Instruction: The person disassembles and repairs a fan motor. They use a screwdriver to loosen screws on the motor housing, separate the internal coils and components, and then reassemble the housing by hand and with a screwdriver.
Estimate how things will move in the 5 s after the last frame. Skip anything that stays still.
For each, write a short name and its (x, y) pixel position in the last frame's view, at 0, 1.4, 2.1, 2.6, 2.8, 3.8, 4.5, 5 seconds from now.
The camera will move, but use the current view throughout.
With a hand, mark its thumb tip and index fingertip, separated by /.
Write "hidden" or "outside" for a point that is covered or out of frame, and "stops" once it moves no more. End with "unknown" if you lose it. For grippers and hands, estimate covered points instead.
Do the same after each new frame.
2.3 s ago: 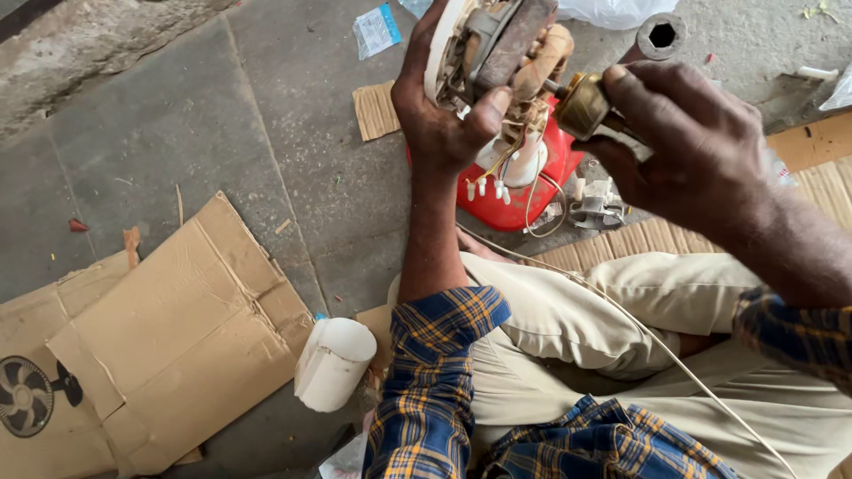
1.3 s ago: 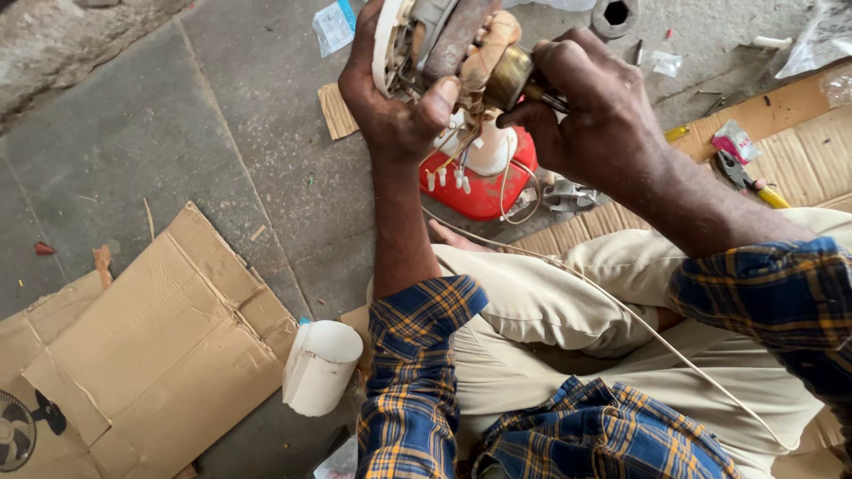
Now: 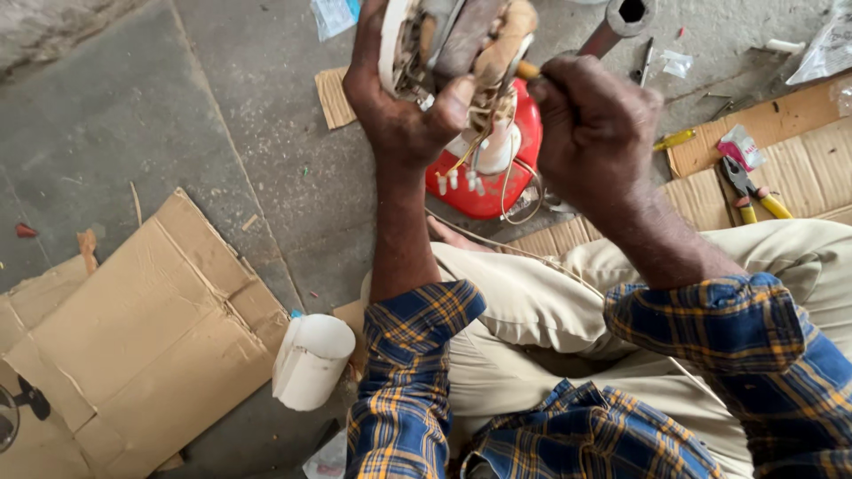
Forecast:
table fan motor on red base: (459, 53) (441, 44) (443, 39) (445, 48) (447, 46) (473, 48) (477, 37) (454, 37)
rotor with steel shaft: (522, 69) (498, 71) (501, 65) (488, 75) (510, 73) (528, 73) (540, 59) (520, 63)
left hand: (460, 89)/(414, 5) (451, 66)/outside (448, 67)/outside (458, 82)/outside (460, 70)/(395, 6) unknown
right hand: (543, 79)/(545, 86) (512, 78)/(529, 87) (508, 77)/(514, 69) (502, 66)/(504, 66) (513, 89)/(529, 92) (534, 74)/(546, 114) (541, 66)/(559, 82) (471, 98)/outside

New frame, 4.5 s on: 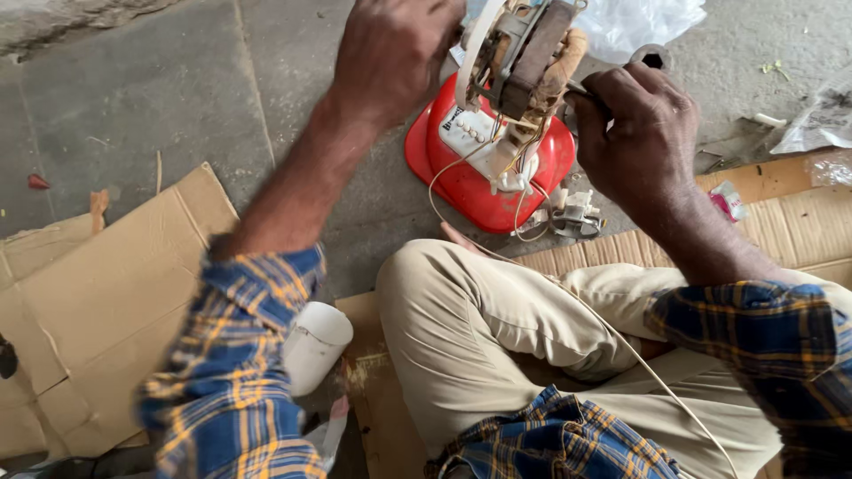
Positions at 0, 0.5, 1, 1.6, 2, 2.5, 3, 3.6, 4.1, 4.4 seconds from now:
table fan motor on red base: (526, 64) (512, 59) (505, 63) (505, 63) (501, 54) (494, 58) (501, 65) (503, 47) (513, 59) (509, 55)
rotor with steel shaft: (575, 89) (562, 89) (555, 100) (552, 99) (551, 101) (540, 107) (559, 87) (565, 84) (567, 89) (559, 85)
thin flat metal blade: (696, 115) (696, 115) (696, 115) (696, 115) (696, 115) (681, 94) (602, 91) (599, 93) hidden hidden
left hand: (443, 44)/(446, 32) (538, 86)/outside (517, 81)/(465, 23) (516, 84)/(465, 21) (502, 84)/(462, 13) (497, 87)/(462, 20) (517, 78)/(457, 30) (521, 71)/(462, 13) stops
right hand: (576, 96)/(589, 111) (514, 113)/(577, 14) (509, 118)/(553, 25) (568, 103)/(575, 114) (662, 130)/(666, 135) (654, 151)/(651, 155) (555, 148)/(549, 149) (609, 170)/(618, 162) (595, 79)/(569, 118) (585, 87)/(577, 110)

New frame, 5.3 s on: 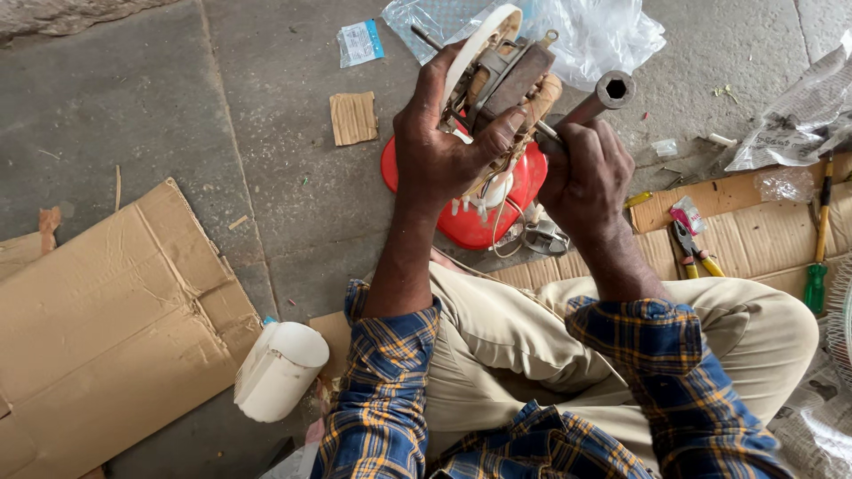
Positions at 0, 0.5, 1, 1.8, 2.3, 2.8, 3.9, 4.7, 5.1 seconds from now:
table fan motor on red base: (506, 88) (530, 112) (529, 98) (535, 87) (529, 91) (529, 96) (530, 98) (523, 97) (523, 99)
rotor with steel shaft: (546, 132) (557, 153) (561, 142) (576, 133) (570, 138) (573, 143) (575, 146) (563, 142) (562, 144)
left hand: (513, 114)/(463, 45) (530, 134)/(488, 59) (536, 129)/(490, 49) (547, 115)/(495, 38) (543, 125)/(490, 47) (543, 129)/(490, 52) (545, 130)/(493, 53) (535, 129)/(485, 52) (536, 129)/(487, 56)
right hand: (546, 137)/(558, 143) (569, 151)/(568, 176) (568, 147)/(571, 154) (597, 133)/(565, 172) (579, 146)/(575, 155) (573, 151)/(572, 145) (579, 152)/(577, 144) (572, 145)/(567, 157) (578, 141)/(561, 173)

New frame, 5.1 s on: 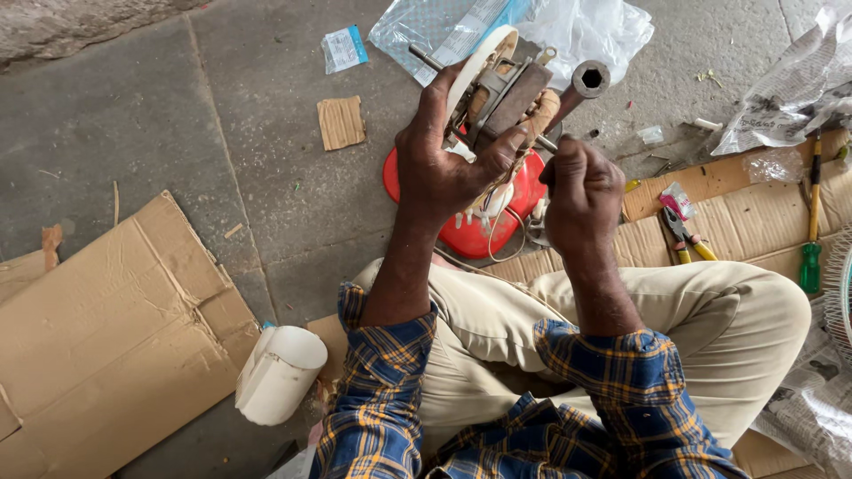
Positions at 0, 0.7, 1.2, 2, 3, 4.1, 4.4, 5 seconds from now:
rotor with steel shaft: (546, 144) (544, 140) (541, 142) (546, 143) (552, 151) (614, 199) stops
metal motor end housing with white gearbox: (537, 226) (537, 226) (537, 226) (537, 226) (537, 226) (540, 234) (593, 269) (582, 228)
left hand: (520, 130)/(468, 60) (523, 130)/(466, 60) (523, 134)/(462, 55) (526, 132)/(464, 58) (509, 137)/(446, 55) (610, 289)/(589, 228) (617, 301)/(587, 242) (534, 223)/(545, 198)
right hand: (565, 139)/(550, 172) (561, 140)/(561, 160) (572, 142)/(562, 177) (560, 146)/(559, 149) (651, 181)/(648, 178) (567, 220)/(564, 228) (629, 259)/(617, 271) (581, 266)/(610, 220)

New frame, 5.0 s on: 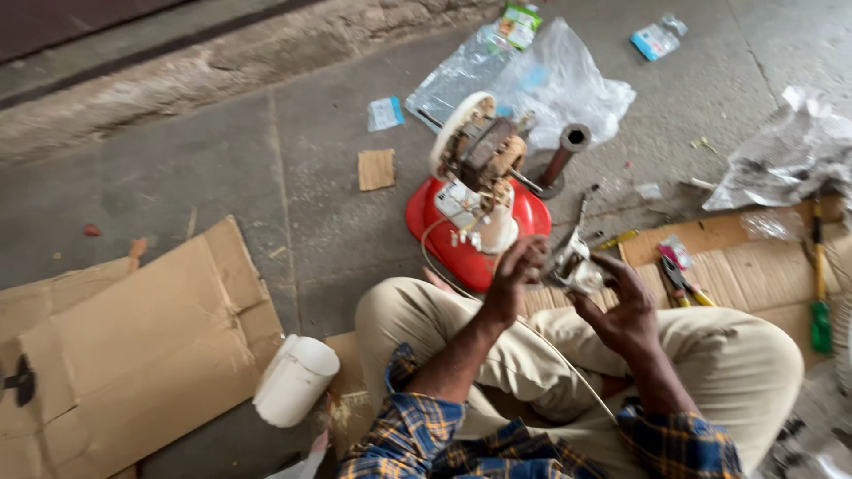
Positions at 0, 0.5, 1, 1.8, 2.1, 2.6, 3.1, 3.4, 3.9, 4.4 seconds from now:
rotor with steel shaft: (527, 182) (527, 182) (528, 182) (536, 181) (542, 183) (548, 178) (545, 176) (548, 177) (542, 170) (540, 166)
metal motor end housing with white gearbox: (572, 266) (568, 254) (547, 258) (539, 258) (538, 247) (534, 249) (542, 239) (533, 239) stops
left hand: (528, 259)/(540, 242) (416, 253)/(438, 235) (471, 219)/(492, 219) (506, 235)/(508, 228) (510, 240)/(514, 232) (516, 239)/(519, 230) (518, 240)/(519, 238) (514, 237)/(523, 237) (510, 234)/(514, 229) (507, 228)/(511, 222)
right hand: (571, 296)/(593, 256) (568, 278)/(582, 242) (548, 290)/(564, 255) (534, 287)/(557, 250) (534, 278)/(549, 235) (534, 277)/(547, 236) (539, 266)/(550, 222) stops

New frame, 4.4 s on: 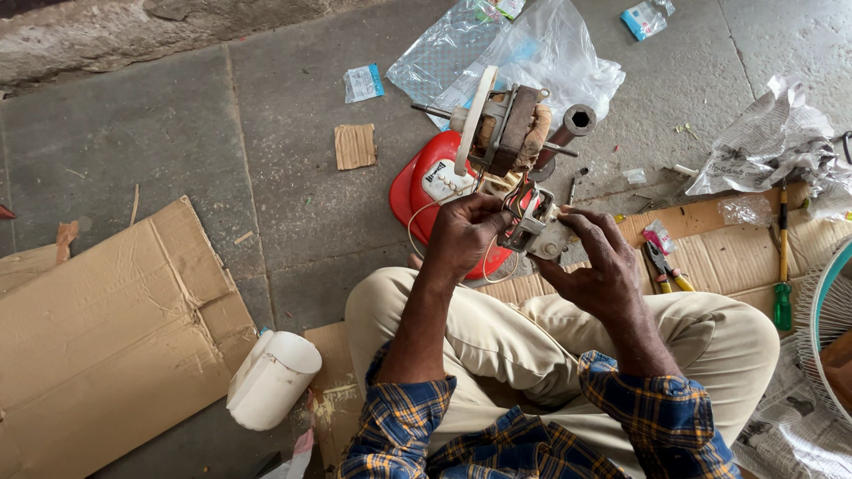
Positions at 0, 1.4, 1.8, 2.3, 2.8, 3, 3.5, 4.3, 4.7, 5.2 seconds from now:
metal motor end housing with white gearbox: (538, 226) (576, 195) (587, 186) (588, 186) (581, 181) (581, 181) (578, 179) (560, 170) (562, 171) (567, 168)
left hand: (509, 214)/(512, 207) (518, 228)/(522, 237) (527, 234)/(523, 252) (557, 171)/(522, 85) (534, 178)/(512, 93) (532, 177)/(512, 92) (529, 176)/(511, 95) (515, 170)/(508, 92) (506, 157)/(482, 73) (514, 158)/(483, 75)
right hand: (538, 260)/(563, 215) (576, 226)/(596, 196) (587, 211)/(611, 183) (582, 214)/(615, 173) (582, 214)/(617, 171) (582, 216)/(618, 171) (583, 215)/(619, 171) (550, 206)/(582, 154) (534, 210)/(570, 127) (542, 209)/(570, 119)

